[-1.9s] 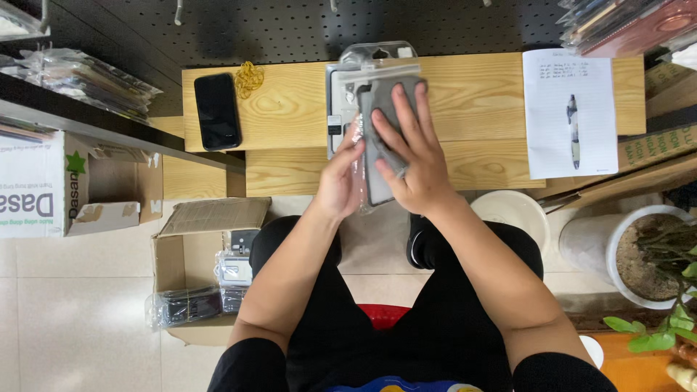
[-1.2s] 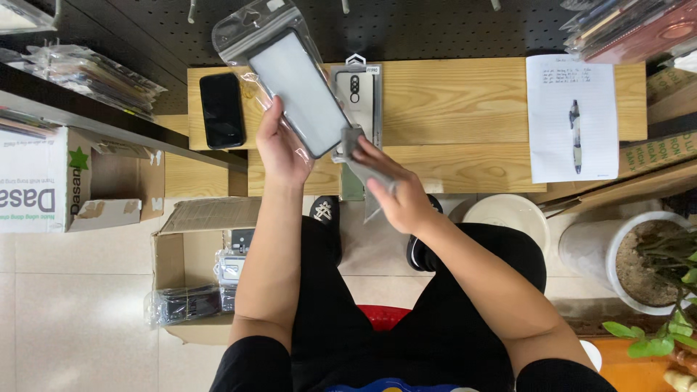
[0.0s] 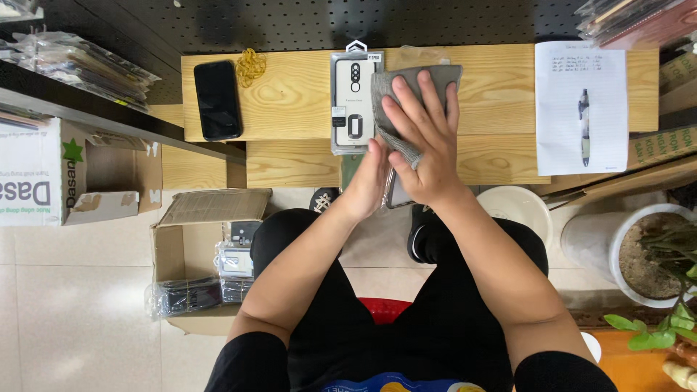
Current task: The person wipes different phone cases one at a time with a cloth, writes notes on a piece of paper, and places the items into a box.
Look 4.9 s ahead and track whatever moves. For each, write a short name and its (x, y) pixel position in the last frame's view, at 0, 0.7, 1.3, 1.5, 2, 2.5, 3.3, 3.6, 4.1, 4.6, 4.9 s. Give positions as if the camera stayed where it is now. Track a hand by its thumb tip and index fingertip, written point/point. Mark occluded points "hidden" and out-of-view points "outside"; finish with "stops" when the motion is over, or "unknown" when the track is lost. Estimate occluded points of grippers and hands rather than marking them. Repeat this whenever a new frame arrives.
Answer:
gray cleaning cloth: (414, 109) (364, 166) (372, 166) (431, 126) (405, 126) (374, 157) (402, 148) (423, 128) (407, 134) (432, 108) (450, 104)
yellow phone case in clear zip bag: (405, 131) (363, 101) (321, 93) (355, 108) (405, 137) (361, 107) (319, 84) (336, 86) (327, 100) (355, 111) (357, 105)
left hand: (373, 137)/(404, 107) (300, 102)/(340, 73) (314, 96)/(272, 56) (355, 116)/(317, 67) (410, 154)/(419, 133) (347, 113)/(341, 73) (291, 90)/(289, 70) (367, 125)/(366, 108) (366, 128)/(366, 124) (392, 143)/(390, 132) (387, 141)/(390, 135)
right hand: (390, 161)/(384, 103) (358, 219)/(332, 187) (393, 180)/(349, 181) (474, 135)/(464, 115) (392, 186)/(371, 134) (364, 212)/(340, 189) (431, 119)/(408, 117) (440, 112)/(432, 112) (406, 154)/(400, 121) (438, 120)/(439, 85) (468, 91)/(460, 89)

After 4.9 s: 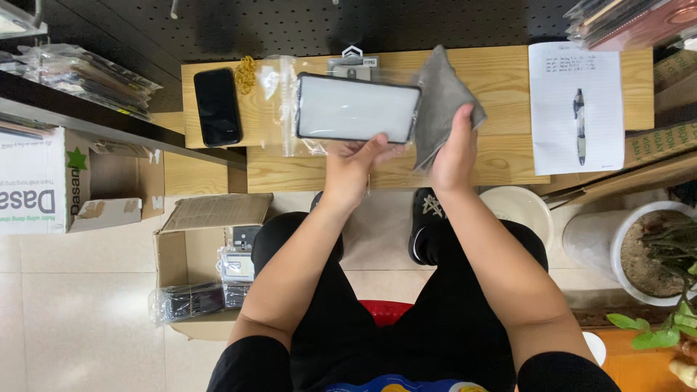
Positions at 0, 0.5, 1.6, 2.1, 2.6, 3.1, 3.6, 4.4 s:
gray cleaning cloth: (443, 106) (426, 120) (419, 104) (404, 121) (359, 162) (429, 122) (434, 107) (382, 158)
yellow phone case in clear zip bag: (352, 109) (348, 112) (409, 125) (393, 116) (321, 90) (345, 95) (401, 138) (320, 87)
left hand: (382, 144)/(385, 138) (386, 142)/(388, 135) (379, 157)/(409, 132) (354, 139)/(393, 116) (300, 102)/(339, 86) (334, 108)/(318, 84) (397, 159)/(403, 120) (298, 102)/(287, 71)
right hand: (459, 92)/(453, 91) (426, 136)/(424, 100) (390, 152)/(390, 104) (373, 170)/(368, 122) (343, 214)/(326, 178) (455, 131)/(446, 133) (423, 126)/(444, 77) (392, 141)/(382, 149)

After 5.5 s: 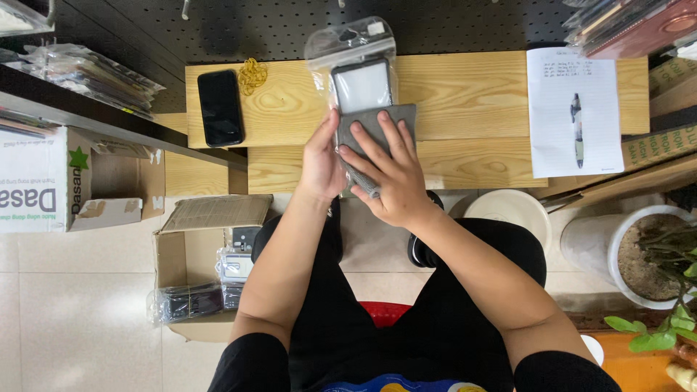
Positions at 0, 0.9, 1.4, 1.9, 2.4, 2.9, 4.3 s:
gray cleaning cloth: (376, 142) (433, 127) (389, 132) (364, 168) (394, 155) (428, 122) (376, 140)
yellow phone case in clear zip bag: (362, 103) (346, 103) (381, 112) (322, 94) (304, 84) (393, 123) (319, 87)
left hand: (336, 113)/(356, 99) (335, 104)/(329, 72) (345, 123)/(357, 89) (298, 99)/(283, 71) (293, 99)/(255, 63) (383, 136)/(371, 92) (315, 107)/(309, 117)
right hand: (349, 195)/(338, 153) (462, 131)/(450, 126) (375, 191)/(351, 150) (353, 218)/(337, 199) (428, 122)/(429, 155) (429, 119)/(421, 109) (378, 159)/(376, 130)

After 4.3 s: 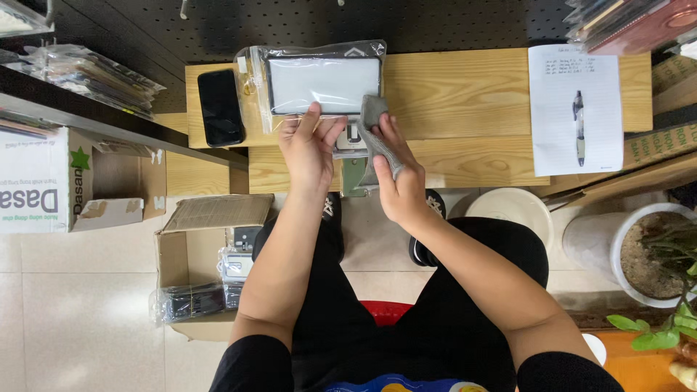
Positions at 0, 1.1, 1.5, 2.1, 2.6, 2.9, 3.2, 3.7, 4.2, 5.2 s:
gray cleaning cloth: (377, 139) (368, 151) (398, 129) (471, 95) (468, 97) (466, 99) (465, 100) (413, 136) (401, 137) (450, 112)
yellow phone case in clear zip bag: (319, 87) (360, 101) (395, 121) (424, 164) (356, 110) (355, 107) stops
left hand: (315, 106)/(310, 117) (314, 112)/(348, 90) (354, 134)/(392, 120) (411, 192)/(426, 127) (347, 130)/(332, 96) (344, 122)/(326, 90) (337, 123)/(322, 88) (392, 133)/(388, 118) (362, 115)/(367, 126) (374, 188)/(358, 184)
right hand: (379, 159)/(378, 130) (350, 206)/(337, 163) (371, 177)/(364, 131) (491, 69)/(476, 86) (500, 66)/(484, 83) (499, 74)/(484, 89) (505, 81)/(477, 82) (435, 114)/(420, 115) (428, 124)/(432, 137) (462, 92)/(488, 119)

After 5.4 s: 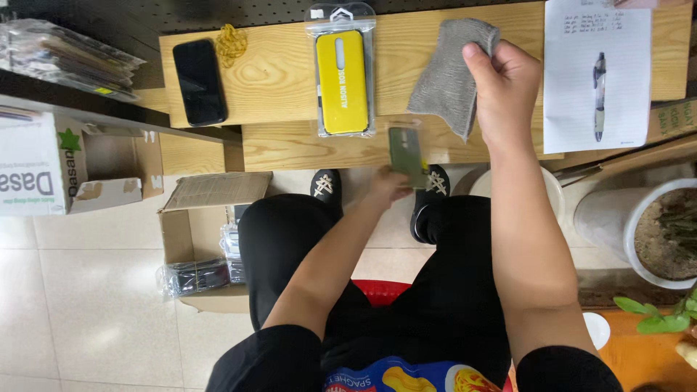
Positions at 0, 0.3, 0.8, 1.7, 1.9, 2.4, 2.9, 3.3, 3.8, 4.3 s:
gray cleaning cloth: (451, 76) (503, 67) (436, 126) (403, 56) (398, 67) (410, 64) (380, 88) (336, 140) (423, 90) (381, 103)
green phone case in clear wrapper: (406, 155) (427, 173) (348, 80) (380, 139) (369, 126) (371, 127) (353, 95) (299, 64) (340, 102) (357, 110)
left hand: (413, 184)/(401, 172) (419, 223)/(418, 189) (372, 142)/(363, 104) (401, 166)/(405, 120) (397, 159)/(392, 97) (397, 164)/(390, 90) (362, 131)/(368, 82) (289, 95)/(294, 55) (356, 118)/(345, 60) (355, 127)/(369, 81)
right hand: (470, 51)/(498, 87) (529, 32)/(537, 74) (437, 107)/(438, 106) (381, 111)/(392, 51) (387, 110)/(390, 60) (377, 116)/(392, 55) (353, 138)/(352, 89) (323, 190)/(307, 154) (432, 122)/(415, 57) (354, 152)/(350, 100)

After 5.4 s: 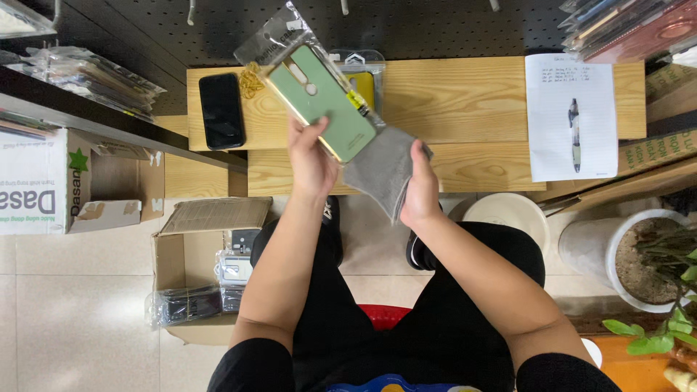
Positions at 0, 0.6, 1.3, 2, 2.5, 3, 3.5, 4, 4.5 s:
gray cleaning cloth: (383, 171) (409, 155) (398, 162) (402, 148) (435, 127) (402, 123) (364, 157) (389, 169) (393, 162)
green phone case in clear wrapper: (320, 100) (346, 109) (335, 111) (323, 109) (368, 115) (400, 141) (354, 107) (324, 109) (369, 159)
left hand: (325, 120)/(305, 93) (368, 140)/(368, 135) (361, 142)/(361, 139) (357, 125)/(354, 114) (393, 150)/(393, 137) (399, 175)/(402, 119) (329, 127)/(341, 102) (328, 106)/(306, 71) (364, 128)/(372, 109)
right hand: (410, 147)/(394, 143) (413, 138)/(405, 124) (402, 144)/(392, 130) (426, 140)/(418, 138) (445, 108)/(438, 111) (394, 165)/(393, 112) (347, 197)/(338, 159) (409, 134)/(407, 143) (400, 185)/(378, 145)

